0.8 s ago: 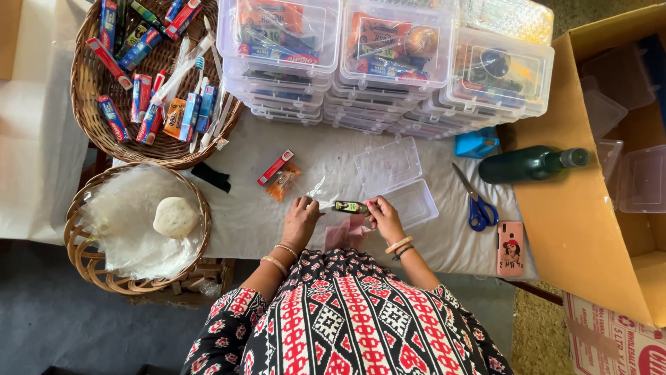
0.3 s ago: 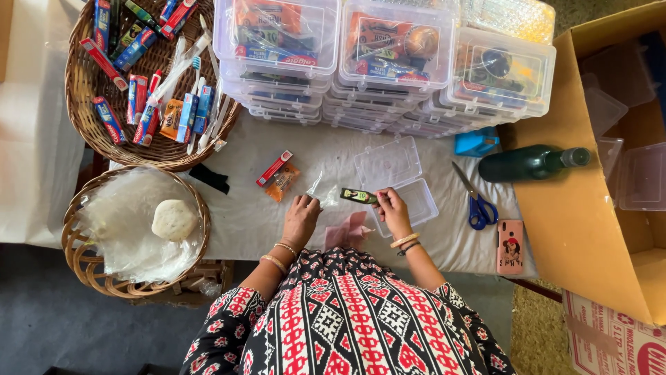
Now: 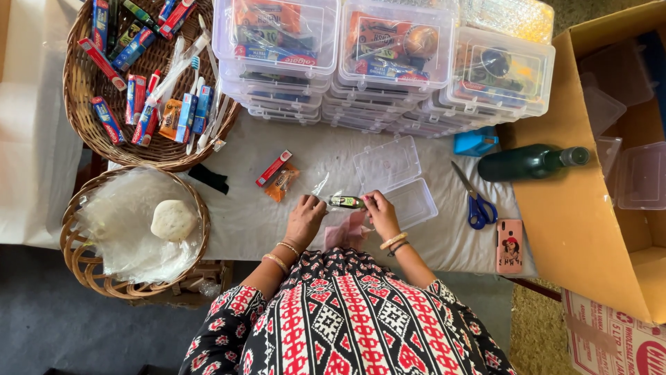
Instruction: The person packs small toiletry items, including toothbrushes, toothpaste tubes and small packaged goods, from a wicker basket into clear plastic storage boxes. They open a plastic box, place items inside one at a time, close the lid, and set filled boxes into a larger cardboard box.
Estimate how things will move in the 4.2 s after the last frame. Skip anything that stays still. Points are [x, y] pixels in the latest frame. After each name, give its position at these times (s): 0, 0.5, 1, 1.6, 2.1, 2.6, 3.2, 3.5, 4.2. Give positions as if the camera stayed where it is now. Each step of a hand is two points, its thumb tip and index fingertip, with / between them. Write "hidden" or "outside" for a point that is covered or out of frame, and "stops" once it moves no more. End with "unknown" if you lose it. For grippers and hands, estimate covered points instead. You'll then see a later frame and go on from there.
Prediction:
small black and green tube: [347, 202] [324, 206] [303, 209] [301, 201] stops
red and blue toothpaste box: [274, 169] [274, 169] [274, 169] [274, 165] [310, 176] [350, 202] [338, 191] [311, 190] [309, 190]
small orange packet: [281, 182] [281, 182] [281, 182] [281, 182] [281, 182] [281, 182] [281, 182] [281, 182] [269, 171]
small clear plastic bag: [329, 192] [326, 191] [314, 195] [312, 188] [316, 188] [316, 188] [310, 190] stops
left hand: [326, 213]/[322, 208] [304, 217]/[301, 196] [303, 221]/[297, 192] [280, 187]/[272, 169] [294, 185]/[294, 171] [331, 207]/[334, 195] [295, 207]/[289, 188] [294, 207]/[288, 187] [267, 183]/[264, 179]
right hand: [364, 198]/[360, 200] [342, 204]/[339, 196] [323, 208]/[323, 201] [332, 197]/[335, 195] [346, 193]/[350, 181] [368, 201]/[369, 194] [356, 192]/[362, 187] [342, 185]/[338, 184] [350, 184]/[352, 178]

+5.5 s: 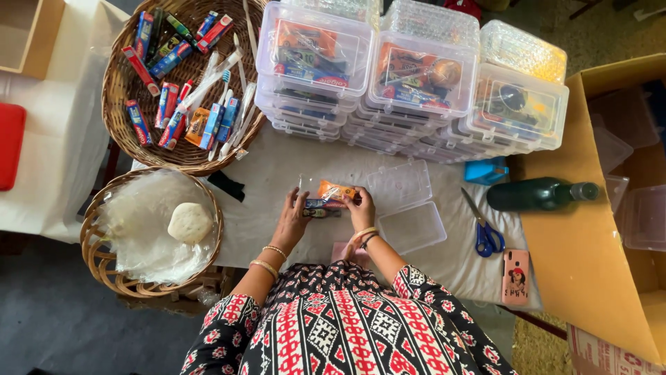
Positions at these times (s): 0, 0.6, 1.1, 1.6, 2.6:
small black and green tube: [321, 213] [322, 211] [328, 211] [334, 210] [434, 243]
red and blue toothpaste box: [322, 204] [323, 203] [331, 204] [323, 202] [411, 236]
small orange packet: [336, 192] [321, 188] [322, 187] [325, 189] [419, 222]
small clear plastic bag: [321, 195] [321, 195] [321, 193] [322, 196] [407, 229]
left hand: [310, 218]/[308, 192] [311, 218]/[306, 190] [332, 220]/[339, 191] [315, 206]/[298, 183] [391, 234]/[385, 212]
right hand: [344, 195]/[348, 189] [343, 189]/[344, 188] [350, 191]/[357, 178] [342, 195]/[356, 178] [431, 221]/[430, 217]

